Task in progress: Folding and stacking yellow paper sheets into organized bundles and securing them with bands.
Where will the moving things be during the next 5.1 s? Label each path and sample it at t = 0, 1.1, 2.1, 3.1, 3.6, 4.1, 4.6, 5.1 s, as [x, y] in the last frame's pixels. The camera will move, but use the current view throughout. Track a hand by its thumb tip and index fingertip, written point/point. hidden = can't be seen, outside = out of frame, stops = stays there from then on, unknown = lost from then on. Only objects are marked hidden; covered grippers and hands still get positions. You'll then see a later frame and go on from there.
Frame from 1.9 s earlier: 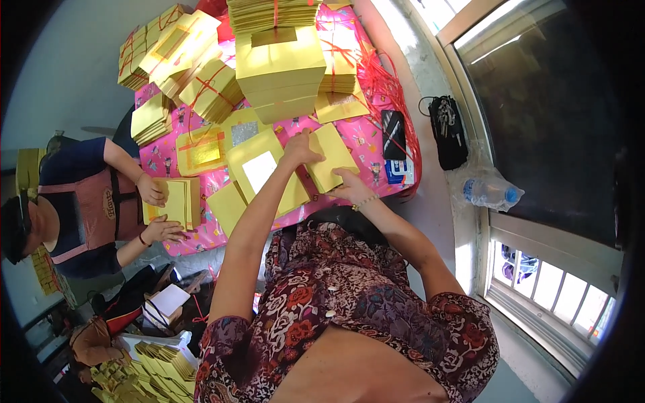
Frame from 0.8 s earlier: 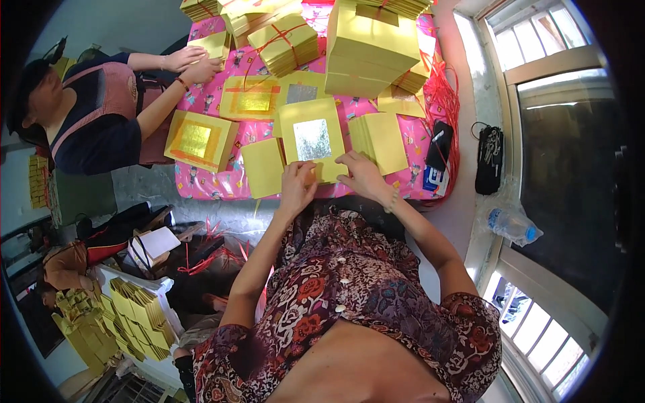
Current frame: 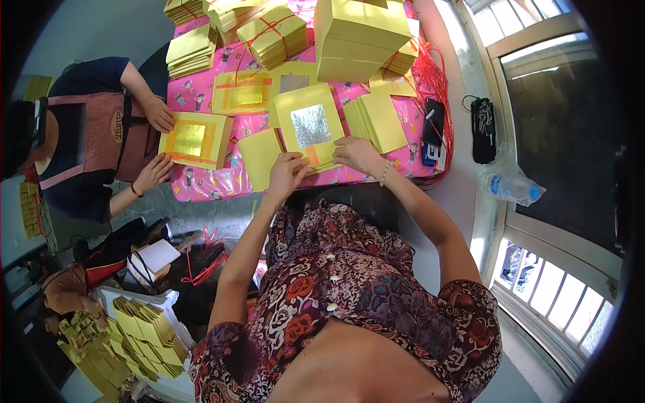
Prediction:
thin batch of yellow foil sheets: [310, 126] [305, 130] [298, 115] stops
left hand: [309, 170]/[305, 163] [302, 166]/[298, 166] [281, 135]/[278, 132] [278, 123]/[271, 125] [279, 122]/[271, 126] [280, 122]/[271, 126] [279, 124]/[265, 125] [293, 126]/[284, 117]
right hand: [337, 162]/[339, 156] [329, 162]/[337, 160] [320, 124]/[321, 110] [315, 113]/[328, 113] stops

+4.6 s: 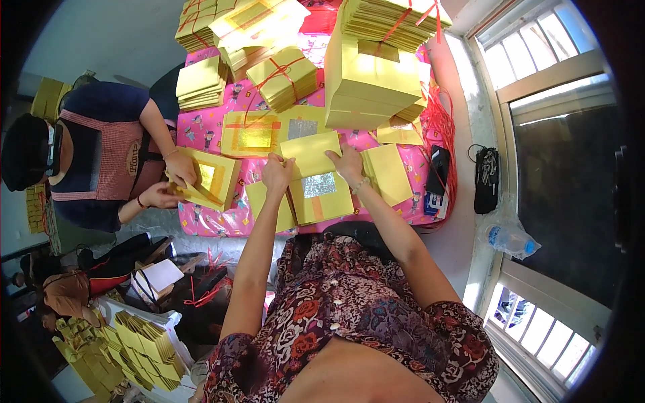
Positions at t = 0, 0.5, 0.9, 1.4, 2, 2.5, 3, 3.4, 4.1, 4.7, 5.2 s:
thick stack of yellow sheets with silver foil: [375, 72] [375, 72] [375, 72] [375, 72] [375, 72] [375, 72] [375, 72] [375, 72] [375, 72] [365, 69] [360, 71]
left hand: [292, 161]/[278, 161] [305, 164]/[297, 155] [312, 169]/[298, 156] [308, 172]/[297, 158] [297, 174]/[289, 168] [297, 170]/[290, 165] [304, 176]/[297, 168] [312, 106]/[306, 101] [295, 86]/[306, 97] [303, 88]/[314, 94] unknown
right hand: [326, 153]/[340, 154] [326, 151]/[339, 151] [323, 157]/[332, 150] [319, 171]/[324, 166] [314, 176]/[323, 168] [315, 173]/[324, 163] [317, 171]/[322, 164] [392, 134]/[392, 135] [378, 106]/[378, 95] [372, 115]/[374, 97] [371, 113]/[377, 103]

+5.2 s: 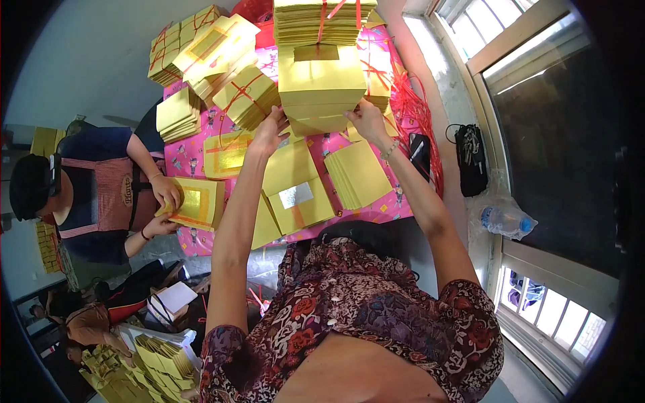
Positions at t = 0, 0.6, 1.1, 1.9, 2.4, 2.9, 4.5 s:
thick stack of yellow sheets with silver foil: [321, 77] [322, 77] [322, 76] [322, 75] [321, 72] [319, 76] [323, 58]
yellow paper bundle tied with red ribbon: [321, 18] [321, 18] [321, 18] [321, 18] [321, 18] [321, 18] [393, 38]
right hand: [345, 114]/[349, 103] [343, 113]/[352, 102] [341, 112]/[351, 102] [341, 111]/[348, 100] [339, 113]/[347, 101] [374, 2]/outside [399, 1]/[411, 10]

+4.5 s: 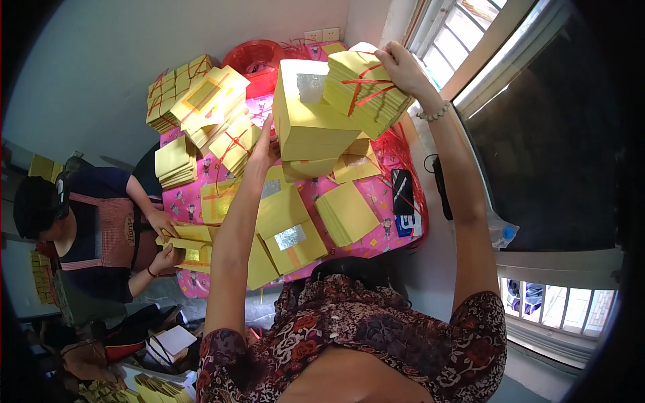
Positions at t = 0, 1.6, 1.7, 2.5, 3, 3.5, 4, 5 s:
thick stack of yellow sheets with silver foil: [312, 109] [308, 121] [308, 121] [253, 132] [260, 168] [267, 199] [274, 225] [282, 222]
yellow paper bundle tied with red ribbon: [367, 91] [348, 81] [348, 81] [294, 128] [262, 221] [281, 220] [284, 224] [305, 107]
left hand: [266, 116]/[285, 136] [282, 111]/[298, 122] [283, 111]/[298, 123] [248, 148]/[273, 145] unknown
right hand: [373, 52]/[384, 58] [362, 54]/[371, 59] [364, 47]/[369, 57] [306, 65]/[318, 70] [271, 216]/[283, 208] [285, 221]/[296, 215] [296, 227]/[306, 223] [307, 82]/[317, 81]

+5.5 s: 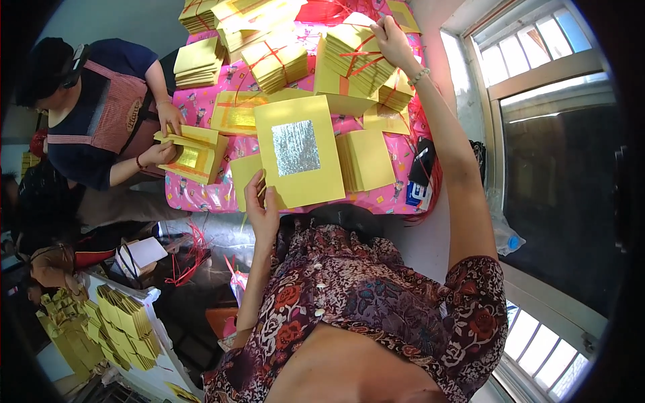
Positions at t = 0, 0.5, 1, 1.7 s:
yellow paper bundle tied with red ribbon: [360, 53] [369, 29] [354, 52] [361, 53]
left hand: [270, 188]/[262, 172] [266, 189]/[259, 174] [268, 190]/[261, 175] [302, 201]/[298, 179]
right hand: [371, 25]/[381, 29] outside/[394, 3] [366, 35]/[373, 33] [335, 196]/[334, 176]

